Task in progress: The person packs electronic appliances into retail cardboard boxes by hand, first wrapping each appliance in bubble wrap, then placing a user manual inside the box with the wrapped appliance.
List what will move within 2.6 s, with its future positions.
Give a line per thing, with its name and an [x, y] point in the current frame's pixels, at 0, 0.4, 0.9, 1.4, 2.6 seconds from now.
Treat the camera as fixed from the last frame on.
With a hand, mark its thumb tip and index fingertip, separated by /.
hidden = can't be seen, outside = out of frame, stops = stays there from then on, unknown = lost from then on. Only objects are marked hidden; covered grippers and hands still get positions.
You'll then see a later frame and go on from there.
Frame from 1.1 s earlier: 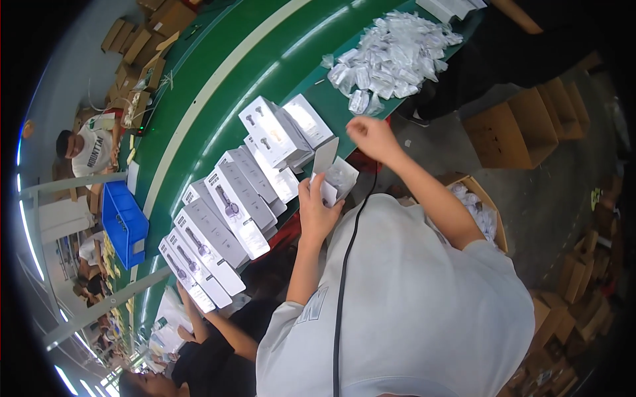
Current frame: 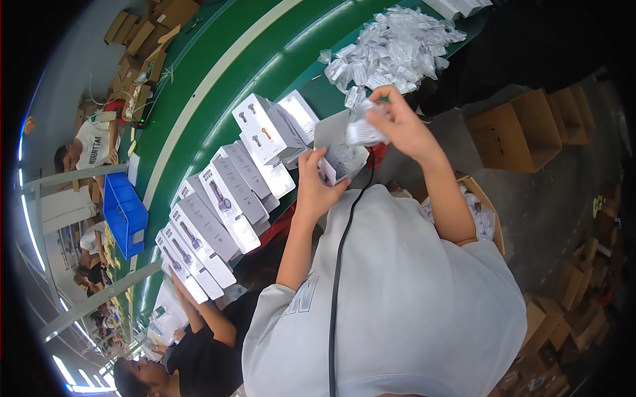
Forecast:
white retail cardboard box: [341, 159] [345, 159] [360, 169] [366, 160] [384, 197]
small plastic-bagged white accessory: [364, 125] [353, 142] hidden hidden hidden
left hand: [345, 181]/[323, 147] [356, 180]/[334, 144] [370, 184]/[352, 151] [375, 179]/[362, 151] [387, 178]/[384, 160]
right hand: [373, 114]/[373, 103] [362, 152]/[364, 127] [371, 168]/[366, 162] [384, 165]/[382, 143] [401, 174]/[404, 166]

